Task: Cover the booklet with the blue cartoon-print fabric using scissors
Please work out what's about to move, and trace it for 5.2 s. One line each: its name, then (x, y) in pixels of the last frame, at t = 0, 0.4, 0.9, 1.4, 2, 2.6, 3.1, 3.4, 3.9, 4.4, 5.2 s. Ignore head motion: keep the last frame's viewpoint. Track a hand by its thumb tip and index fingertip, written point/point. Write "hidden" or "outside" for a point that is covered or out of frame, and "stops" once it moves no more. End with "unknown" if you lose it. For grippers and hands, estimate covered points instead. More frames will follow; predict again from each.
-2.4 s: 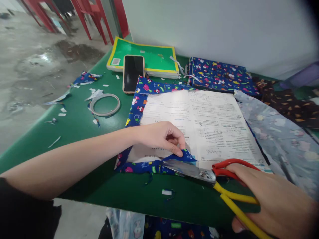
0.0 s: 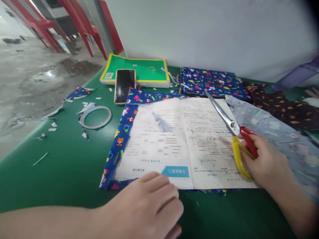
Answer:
red and yellow scissors: (235, 129) (234, 132) (229, 136) (235, 150) (233, 191) (228, 197) (224, 202) (221, 200) (219, 198) (233, 197) (242, 203)
blue cartoon-print fabric sheet: (122, 135) (124, 134) (125, 134) (127, 129) (127, 128) (127, 128) (128, 127) (128, 127) (128, 128) (128, 128) (130, 130)
left hand: (179, 217)/(172, 215) (163, 190)/(162, 187) (159, 186)/(154, 191) (159, 186)/(154, 188) (155, 181)/(153, 185) (154, 179)/(152, 184) (153, 179)/(152, 186) (152, 179)/(153, 188) (152, 181)/(153, 189) (155, 181)/(168, 181) (173, 188)/(169, 189)
right hand: (235, 148)/(241, 137) (236, 149)/(243, 138) (238, 148)/(239, 134) (237, 168)/(245, 147) (247, 206)/(249, 185) (252, 222)/(247, 195) (248, 230)/(244, 200) (244, 224)/(243, 198) (238, 221)/(239, 193) (256, 217)/(252, 191) (268, 224)/(265, 199)

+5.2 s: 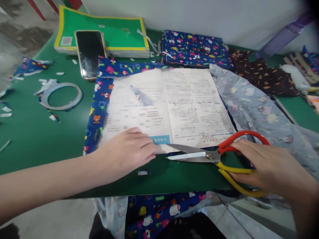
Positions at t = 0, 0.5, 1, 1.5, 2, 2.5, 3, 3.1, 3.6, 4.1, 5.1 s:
red and yellow scissors: (214, 157) (205, 158) (205, 159) (211, 160) (212, 160) (212, 162) (209, 160) (210, 160) (208, 158) stops
right hand: (230, 167)/(231, 151) (219, 168)/(220, 148) (221, 169)/(223, 151) (235, 166)/(230, 153) (237, 165)/(233, 155) (235, 169)/(231, 155) (235, 165)/(226, 154) (235, 163)/(227, 154) (231, 163)/(226, 152) (229, 165)/(226, 153) (226, 163)/(224, 149)

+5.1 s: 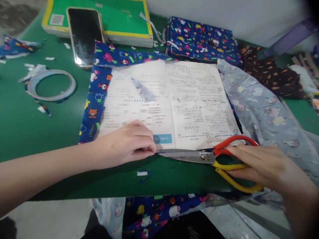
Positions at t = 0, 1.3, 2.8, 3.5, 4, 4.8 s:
red and yellow scissors: (210, 158) (226, 138) (216, 135) (208, 152) (200, 153) hidden
blue cartoon-print fabric sheet: (97, 97) (94, 96) (84, 94) (82, 96) (87, 94) (81, 78)
left hand: (153, 152)/(152, 155) (154, 151)/(153, 152) (134, 149)/(133, 149) (132, 147)/(129, 147) (133, 147)/(129, 147) (118, 119)/(121, 122)
right hand: (230, 166)/(229, 151) (234, 147)/(245, 137) (222, 150)/(237, 134) (220, 160)/(223, 143) (214, 163)/(215, 144) unknown

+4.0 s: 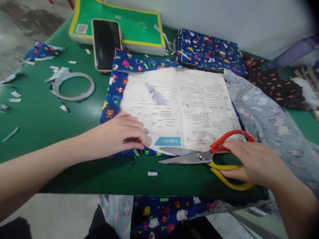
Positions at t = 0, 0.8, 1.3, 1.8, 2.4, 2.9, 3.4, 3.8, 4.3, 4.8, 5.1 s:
red and yellow scissors: (207, 157) hidden hidden (237, 98) (198, 95) (193, 92) stops
blue cartoon-print fabric sheet: (114, 98) (111, 84) (111, 84) (111, 84) (111, 84) (111, 84) (111, 84) (114, 94) (111, 95) (109, 98) (108, 98)
left hand: (145, 147)/(141, 147) (135, 121)/(136, 123) (128, 108)/(131, 113) (133, 113)/(135, 116) (135, 120)/(133, 125) (136, 120)/(136, 125) (158, 142)/(167, 138) (171, 150)/(181, 133) (174, 151)/(180, 134) (174, 152)/(180, 134) (176, 154)/(180, 134)

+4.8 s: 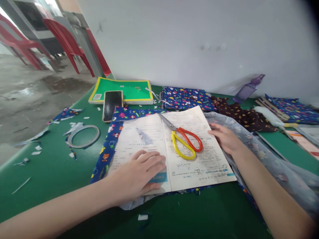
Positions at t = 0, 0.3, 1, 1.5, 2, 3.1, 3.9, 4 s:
open booklet: (165, 150) (166, 151) (185, 146) (183, 142) stops
blue cartoon-print fabric sheet: (110, 144) (109, 144) (134, 135) (133, 136) (133, 136) (133, 137) stops
left hand: (162, 188)/(166, 168) (162, 190)/(166, 169) (152, 160)/(156, 162) (138, 153)/(141, 160) (127, 172)/(138, 179) (142, 181)/(137, 180) (127, 172)/(138, 173) (125, 175)/(134, 176)
right hand: (207, 132)/(206, 123) (207, 130)/(207, 120) (225, 127)/(223, 118) (221, 127)/(223, 120) (164, 197)/(162, 185) (166, 179)/(168, 176) (149, 214)/(138, 189) (148, 215)/(137, 188)

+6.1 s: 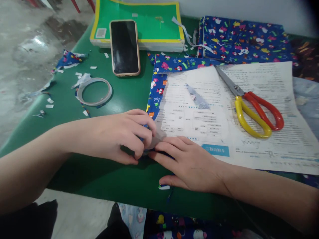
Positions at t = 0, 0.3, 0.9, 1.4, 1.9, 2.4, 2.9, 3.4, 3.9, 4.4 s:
left hand: (141, 160)/(136, 165) (138, 159)/(139, 163) (147, 155)/(143, 156) (142, 150)/(136, 155) (140, 150)/(137, 156) (144, 154)/(143, 149) (142, 153)/(141, 154) (143, 153)/(143, 155) (143, 153)/(142, 152) (143, 151)/(140, 154)

